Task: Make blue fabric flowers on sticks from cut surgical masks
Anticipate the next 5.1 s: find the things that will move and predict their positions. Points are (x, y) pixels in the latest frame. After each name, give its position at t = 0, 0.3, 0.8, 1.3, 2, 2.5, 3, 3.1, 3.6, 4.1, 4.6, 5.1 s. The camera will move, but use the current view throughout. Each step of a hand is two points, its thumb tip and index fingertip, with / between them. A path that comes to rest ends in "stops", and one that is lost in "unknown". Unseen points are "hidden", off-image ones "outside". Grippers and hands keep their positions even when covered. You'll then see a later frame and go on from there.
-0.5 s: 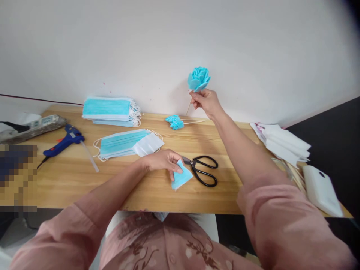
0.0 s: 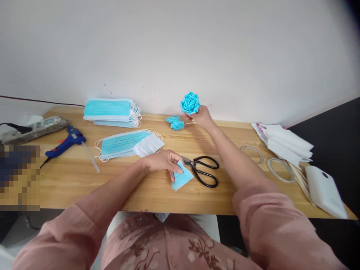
large blue fabric rose on a stick: (190, 103) (188, 110) (185, 117) (190, 113) (185, 123) (188, 120) (188, 120) (188, 120) (189, 119) (185, 110) (182, 115) (179, 114)
right hand: (182, 112)/(186, 114) (183, 116)/(185, 118) (182, 120)/(182, 120) (185, 118)/(186, 120) (183, 124)/(186, 125) (183, 121)/(185, 122) (182, 120)/(184, 122) (182, 120)/(184, 122) (183, 120)/(183, 120) (193, 113)/(191, 115) (190, 117)/(187, 117) (188, 118)/(185, 117)

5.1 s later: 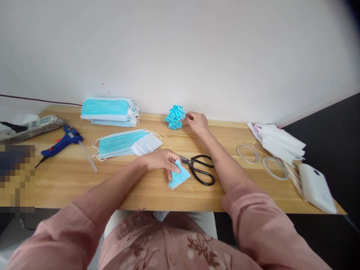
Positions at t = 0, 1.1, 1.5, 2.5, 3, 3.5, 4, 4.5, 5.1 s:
small stack of cut blue mask pieces: (179, 175) (173, 140) (173, 141) (178, 145) (181, 145) (174, 136) (172, 135) (177, 141) (179, 145)
left hand: (182, 175)/(180, 171) (176, 139)/(171, 138) (177, 139)/(172, 139) (179, 140)/(174, 142) (180, 142)/(175, 144) (173, 134)/(167, 140) (171, 133)/(165, 138) (178, 138)/(173, 141) (178, 139)/(170, 143)
right hand: (185, 117)/(183, 116) (190, 125)/(182, 131) (177, 141)/(182, 146) (180, 140)/(185, 146) (183, 136)/(188, 144) (179, 140)/(182, 146) (181, 139)/(183, 146) (179, 141)/(180, 140) (191, 140)/(191, 139)

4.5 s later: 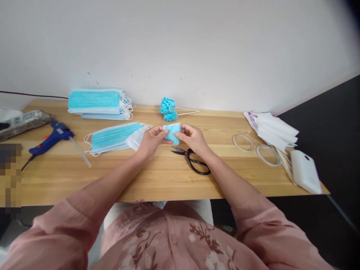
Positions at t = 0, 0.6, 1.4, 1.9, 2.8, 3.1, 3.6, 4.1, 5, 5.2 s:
right hand: (174, 133)/(175, 132) (187, 131)/(187, 131) (193, 136)/(190, 126) (169, 134)/(173, 137) (174, 131)/(176, 133) (175, 131)/(181, 136) (174, 131)/(182, 137) (174, 131)/(182, 137) (175, 130)/(180, 136) (188, 119)/(185, 121)

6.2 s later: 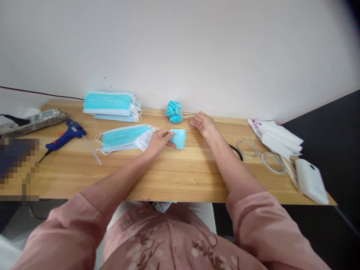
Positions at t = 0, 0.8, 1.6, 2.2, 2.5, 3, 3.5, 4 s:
left hand: (176, 133)/(174, 136) (175, 129)/(172, 134) (179, 131)/(175, 134) (178, 130)/(173, 135) (179, 131)/(174, 135) (177, 128)/(174, 134) (174, 125)/(173, 133) (180, 130)/(174, 134)
right hand: (197, 115)/(199, 112) (191, 122)/(185, 124) (183, 128)/(188, 136) (188, 123)/(185, 131) (178, 130)/(179, 133) (181, 129)/(181, 132) stops

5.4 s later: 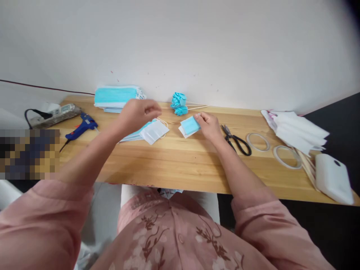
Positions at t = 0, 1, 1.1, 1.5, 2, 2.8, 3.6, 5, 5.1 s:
cut mask piece, blue with white back: (154, 131) (172, 130) (174, 127) (180, 121) (177, 115) (188, 116) (179, 130) (188, 128) (188, 128)
left hand: (159, 114)/(159, 114) (165, 120)/(161, 121) (166, 117)/(162, 117) (174, 113)/(172, 118) (162, 106)/(160, 116) (169, 106)/(176, 124) (181, 118)/(186, 122) (185, 124)/(184, 122) (185, 125)/(183, 123)
right hand: (195, 114)/(200, 123) (178, 137)/(175, 112) (182, 127)/(178, 114) (190, 114)/(193, 123) (194, 104)/(195, 118) (200, 110)/(198, 117) (177, 130)/(179, 130) (184, 121)/(184, 123) (184, 121)/(183, 122)

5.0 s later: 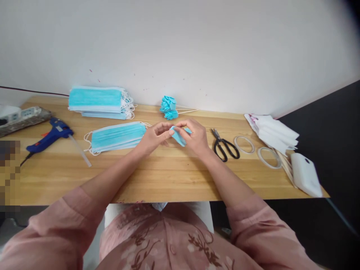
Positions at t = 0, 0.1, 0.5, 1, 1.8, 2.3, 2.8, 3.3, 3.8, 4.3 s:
cut mask piece, blue with white back: (179, 135) (179, 135) (172, 127) (171, 126) (168, 131) (169, 131) (169, 131) (174, 132) (177, 127) (177, 133)
left hand: (176, 131)/(175, 128) (176, 132)/(174, 129) (166, 122)/(163, 125) (164, 122)/(162, 124) (170, 125)/(165, 130) (169, 126)/(163, 130) (169, 126)/(164, 131) (168, 125)/(167, 122) (168, 130)/(168, 125) (171, 140)/(172, 136)
right hand: (175, 127)/(174, 129) (174, 127)/(173, 128) (187, 118)/(177, 117) (180, 123)/(179, 126) (178, 125)/(178, 132) (177, 127)/(176, 129) (178, 126)/(175, 130) (176, 128)/(173, 127) (181, 125)/(180, 127) (180, 127)/(178, 130)

